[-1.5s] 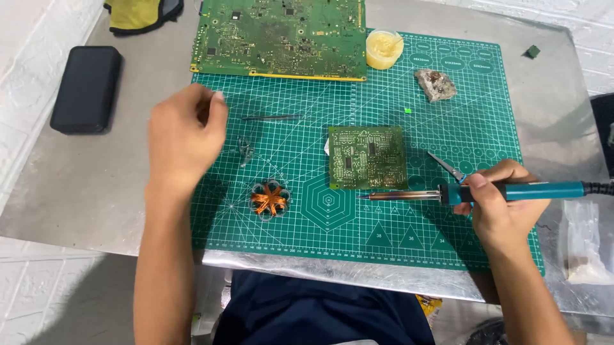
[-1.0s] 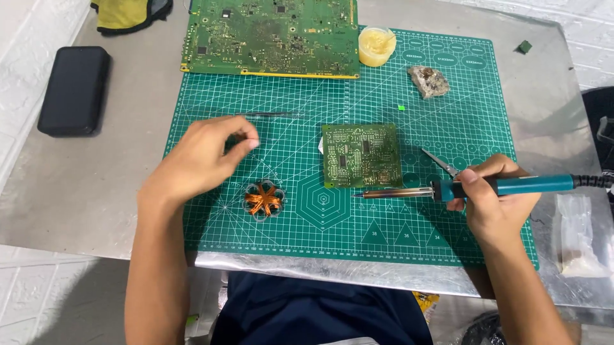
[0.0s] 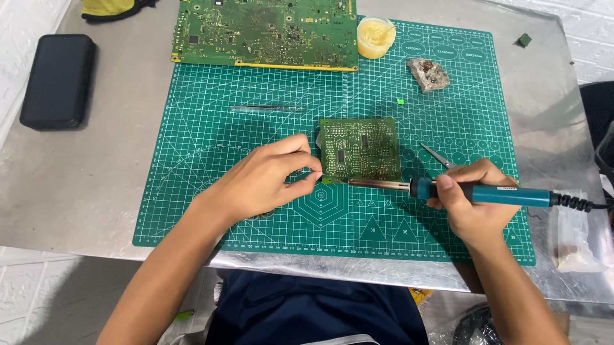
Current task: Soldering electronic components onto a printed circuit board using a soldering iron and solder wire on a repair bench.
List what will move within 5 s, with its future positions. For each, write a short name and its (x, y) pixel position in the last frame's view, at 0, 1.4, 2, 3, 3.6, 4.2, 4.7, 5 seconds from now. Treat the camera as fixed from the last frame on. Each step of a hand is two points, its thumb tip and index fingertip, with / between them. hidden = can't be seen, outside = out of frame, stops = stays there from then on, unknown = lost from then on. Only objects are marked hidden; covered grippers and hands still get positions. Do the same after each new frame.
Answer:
tangled solder wire: hidden hidden hidden hidden hidden (254, 149) (264, 157) (257, 159)
left hand: (316, 181)/(317, 179) (314, 179)/(315, 179) (313, 179)/(314, 179) (313, 180)/(313, 181) (314, 179)/(312, 182) (266, 152)/(262, 157) (284, 164)/(284, 171) (289, 159)/(306, 130)
right hand: (444, 173)/(448, 182) (442, 173)/(446, 180) (441, 174)/(445, 183) (441, 175)/(446, 181) (443, 174)/(445, 182) (453, 174)/(455, 180) (449, 174)/(445, 182) (458, 172)/(457, 180)

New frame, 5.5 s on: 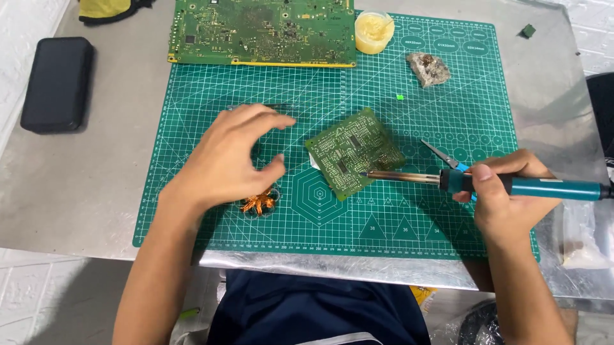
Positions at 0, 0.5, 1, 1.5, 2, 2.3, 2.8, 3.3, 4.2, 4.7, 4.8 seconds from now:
teal soldering iron: (482, 183) (482, 185) (478, 183) (473, 185) (464, 188) (463, 187) (462, 187) (462, 187) (462, 186) (465, 188) (467, 187)
small green circuit board: (355, 153) (358, 152) (344, 147) stops
metal tweezers: (269, 106) (269, 106) (269, 106) (269, 106) (269, 106) (269, 106) (269, 106) (269, 106) (269, 106) (268, 103) (275, 92)
tangled solder wire: (243, 162) (232, 165) (257, 165) hidden hidden hidden hidden hidden hidden (200, 144) (200, 144)
left hand: (281, 161)/(295, 121) (349, 206)/(347, 110) (271, 173)/(272, 152) (319, 183)/(323, 186) (331, 189)/(328, 192) (333, 190)/(330, 192) (331, 189)/(327, 192) (333, 189)/(327, 192) (247, 124)/(245, 134) (264, 104)/(263, 105) (263, 99)/(264, 95)
right hand: (480, 163)/(482, 172) (479, 165)/(483, 177) (476, 163)/(483, 175) (468, 164)/(473, 176) (458, 168)/(460, 178) (458, 169)/(460, 178) (456, 169)/(460, 178) (456, 168)/(460, 177) (457, 168)/(461, 177) stops

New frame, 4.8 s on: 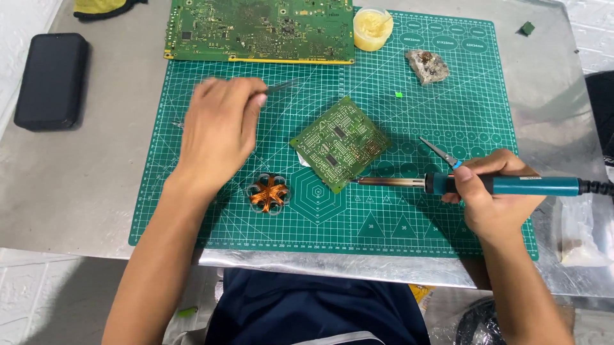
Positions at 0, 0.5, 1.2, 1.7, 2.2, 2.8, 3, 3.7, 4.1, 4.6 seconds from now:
teal soldering iron: (465, 184) (464, 184) (483, 180) (464, 179) (461, 179) (459, 178) (457, 177) (454, 174) (454, 175) (460, 164)
small green circuit board: (342, 144) (342, 144) (344, 144) (337, 123) stops
metal tweezers: (272, 88) (315, 171) (321, 158) (287, 153) (293, 159) (297, 160) (297, 158) (301, 157) stops
left hand: (259, 95)/(260, 91) (310, 172)/(311, 173) (341, 208)/(320, 143) (289, 157)/(299, 154) (297, 160)/(300, 167) stops
right hand: (460, 164)/(463, 174) (458, 165)/(462, 173) (479, 157)/(483, 171) (460, 159)/(465, 169) (457, 159)/(461, 170) (454, 160)/(460, 169) (452, 157)/(457, 168) (450, 157)/(457, 166) (449, 158)/(459, 168) (458, 147)/(467, 159)

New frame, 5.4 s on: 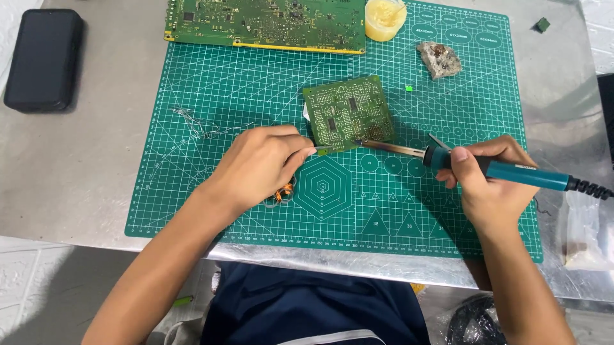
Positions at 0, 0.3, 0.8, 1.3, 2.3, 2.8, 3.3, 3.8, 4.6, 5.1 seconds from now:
teal soldering iron: (460, 163) (466, 163) (456, 170) (441, 175) (438, 173) (450, 175) (453, 172) (453, 172) (467, 171) (564, 89)
metal tweezers: (315, 149) (315, 148) (315, 148) (315, 147) (316, 148) (316, 148) (316, 149) (316, 148) (297, 145) (296, 114)
left hand: (309, 151)/(307, 158) (307, 151)/(307, 156) (307, 150)/(307, 159) (307, 152)/(307, 158) (308, 152)/(303, 160) (308, 153)/(297, 164) (308, 153)/(297, 164) (308, 151)/(295, 167) (299, 151)/(305, 146) (293, 121)/(294, 110)
right hand: (457, 145)/(466, 159) (466, 145)/(473, 159) (454, 157)/(460, 162) (437, 164)/(444, 163) (434, 164)/(442, 160) (449, 160)/(453, 163) (453, 159)/(460, 161) (453, 160)/(460, 162) (468, 156)/(473, 162) (591, 74)/(553, 100)

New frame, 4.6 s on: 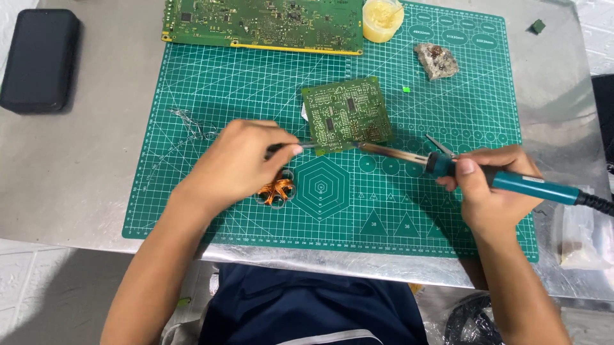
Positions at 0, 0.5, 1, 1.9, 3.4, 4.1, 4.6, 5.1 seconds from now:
teal soldering iron: (464, 172) (559, 90) (523, 66) (509, 64) (507, 67) (502, 72) (441, 132) (408, 149)
small green circuit board: (345, 116) (345, 116) (345, 116) (345, 116) (345, 116) (341, 132) (314, 107) (306, 107)
metal tweezers: (296, 146) (294, 115) (297, 125) (296, 121) (277, 127) (299, 118) (285, 108) (282, 107)
left hand: (298, 152)/(303, 147) (292, 121)/(292, 110) (294, 127)/(300, 124) (293, 130)/(297, 128) (292, 138)/(283, 132) (311, 175)/(304, 104) (319, 163)/(271, 119) (320, 160)/(266, 119)
right hand: (465, 157)/(470, 162) (585, 75)/(548, 101) (536, 42)/(518, 71) (520, 47)/(501, 84) (407, 153)/(406, 160) (503, 83)/(507, 62) (446, 142)/(440, 143) (412, 160)/(406, 140)

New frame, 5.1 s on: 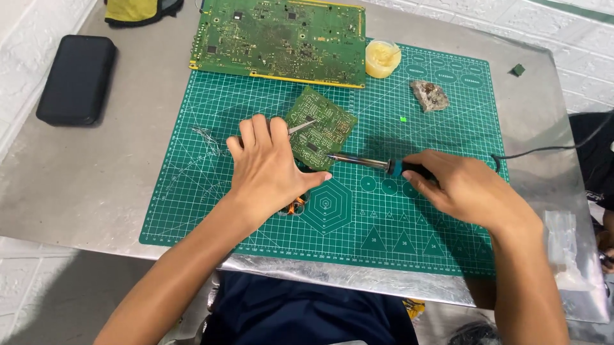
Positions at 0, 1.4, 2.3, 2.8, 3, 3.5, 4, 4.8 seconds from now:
teal soldering iron: (408, 170) (447, 146) (450, 150) (439, 149) (437, 150) (436, 145) (440, 139) (456, 143)
small green circuit board: (318, 130) (329, 134) (347, 155) (344, 155) stops
metal tweezers: (296, 129) (301, 134) (310, 149) (311, 148) (309, 147) stops
left hand: (327, 178)/(281, 139) (317, 184)/(292, 137) (305, 193)/(301, 156) stops
right hand: (410, 181)/(405, 163) (454, 148)/(446, 142) (457, 143)/(457, 147) (445, 150)/(448, 142) (441, 159)/(445, 141) (442, 159)/(445, 135) (452, 136)/(459, 133) (459, 138)/(482, 157)

